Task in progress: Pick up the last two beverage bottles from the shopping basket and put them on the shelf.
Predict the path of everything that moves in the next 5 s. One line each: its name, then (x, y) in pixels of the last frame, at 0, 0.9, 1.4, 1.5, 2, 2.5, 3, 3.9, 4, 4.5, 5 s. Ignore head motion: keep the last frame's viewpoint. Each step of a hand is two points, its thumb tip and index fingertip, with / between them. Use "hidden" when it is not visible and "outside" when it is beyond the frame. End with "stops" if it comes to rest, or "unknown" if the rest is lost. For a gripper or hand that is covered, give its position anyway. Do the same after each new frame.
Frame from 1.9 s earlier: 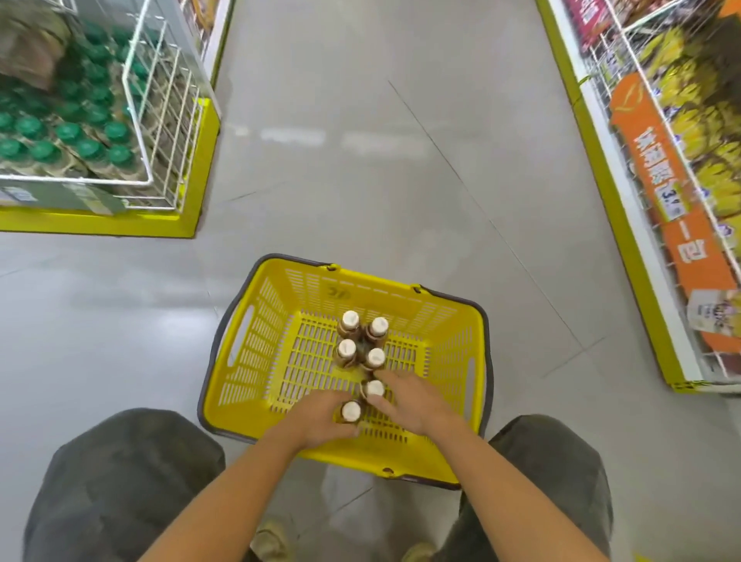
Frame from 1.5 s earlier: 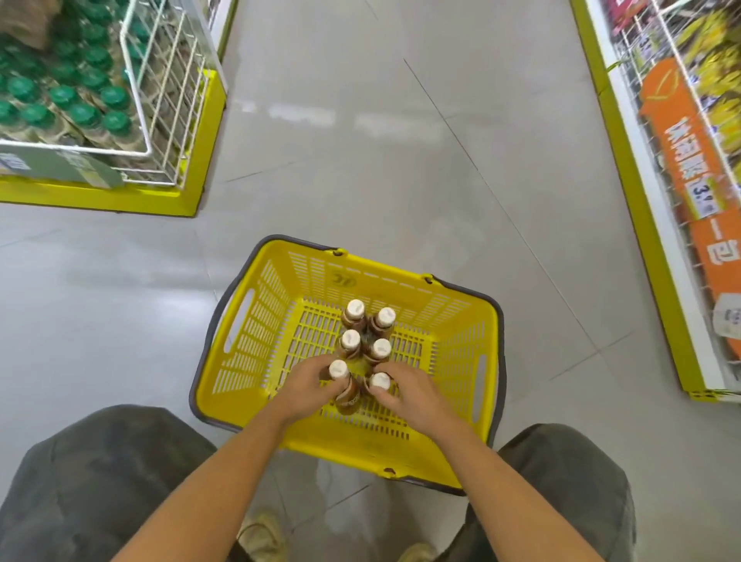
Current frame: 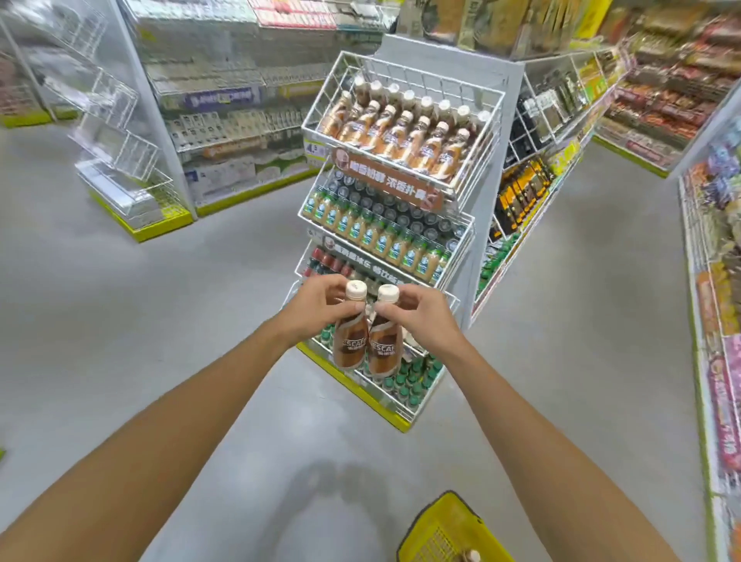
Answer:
brown Nescafe bottle with white cap: (351, 328) (254, 126) (310, 87) (320, 91) (337, 112) (336, 111) (337, 113) (338, 114) (338, 114) (343, 121) (344, 123)
brown Nescafe bottle with white cap: (386, 334) (281, 138) (324, 100) (328, 101) (336, 104) (342, 106) (346, 114) (347, 115) (347, 116) (369, 118) (444, 143)
left hand: (361, 307)/(359, 295) (266, 118)/(263, 114) (327, 76)/(326, 76) (335, 80)/(336, 82) (353, 95)/(352, 96) (355, 99)/(346, 101) (356, 101)/(343, 100) (353, 103)/(347, 106) (352, 104)/(347, 103) stops
right hand: (375, 307)/(378, 300) (269, 108)/(278, 116) (329, 80)/(328, 81) (329, 71)/(339, 84) (337, 73)/(348, 90) (345, 79)/(350, 88) (351, 84)/(354, 95) (351, 87)/(354, 97) (351, 89)/(354, 97) (376, 89)/(379, 101) (452, 116)/(450, 127)

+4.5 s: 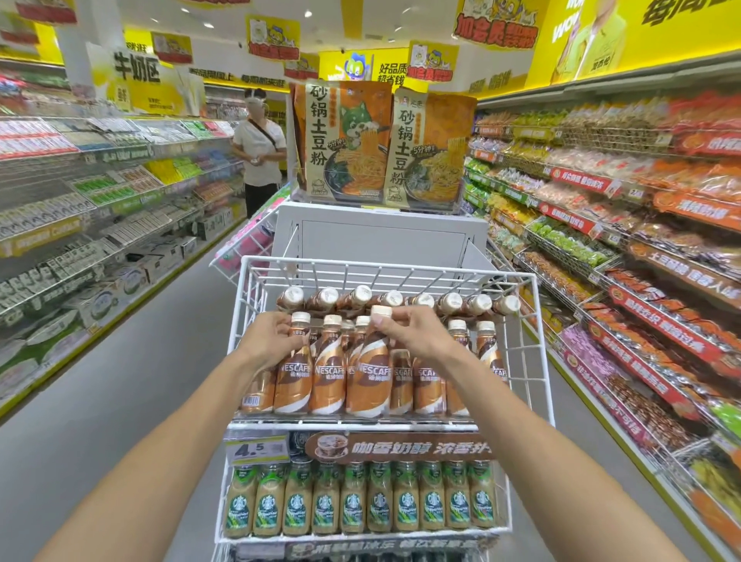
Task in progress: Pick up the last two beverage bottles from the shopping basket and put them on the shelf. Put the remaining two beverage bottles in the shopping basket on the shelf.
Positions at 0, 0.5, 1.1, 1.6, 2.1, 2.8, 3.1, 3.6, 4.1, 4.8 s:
brown Nescafe bottle with white cap: (372, 365) (518, 369) (521, 372) (524, 372) (537, 381) stops
left hand: (311, 343)/(286, 318) (306, 344)/(285, 322) (309, 343)/(286, 319) (309, 343)/(285, 320) (345, 368)/(326, 334) outside outside outside outside outside
right hand: (372, 319)/(372, 329) (507, 327)/(511, 342) (511, 331)/(528, 338) (538, 330)/(533, 340) (457, 346)/(465, 324) outside outside outside outside outside

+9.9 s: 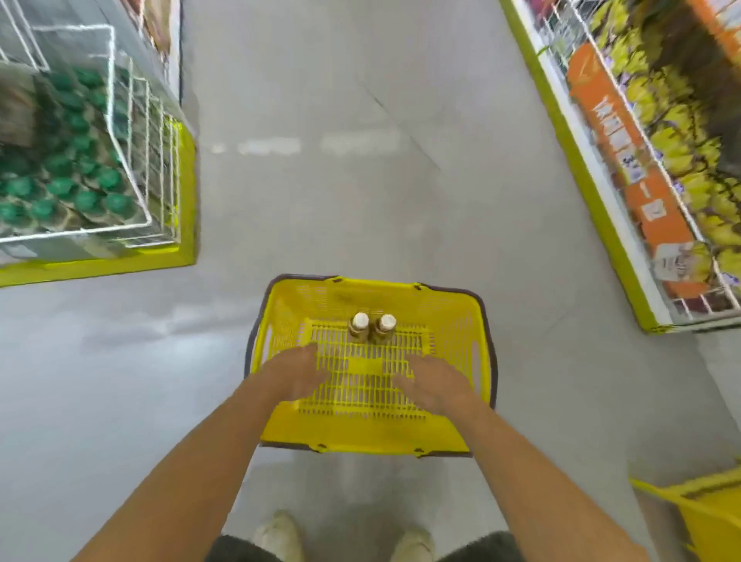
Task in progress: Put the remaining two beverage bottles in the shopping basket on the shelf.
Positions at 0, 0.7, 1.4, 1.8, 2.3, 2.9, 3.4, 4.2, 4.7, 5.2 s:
brown Nescafe bottle with white cap: (359, 327) (348, 317) hidden hidden hidden hidden hidden hidden hidden hidden
left hand: (327, 367)/(311, 340) (354, 322)/(349, 312) unknown
right hand: (393, 372)/(411, 362) (374, 317)/(379, 311) unknown

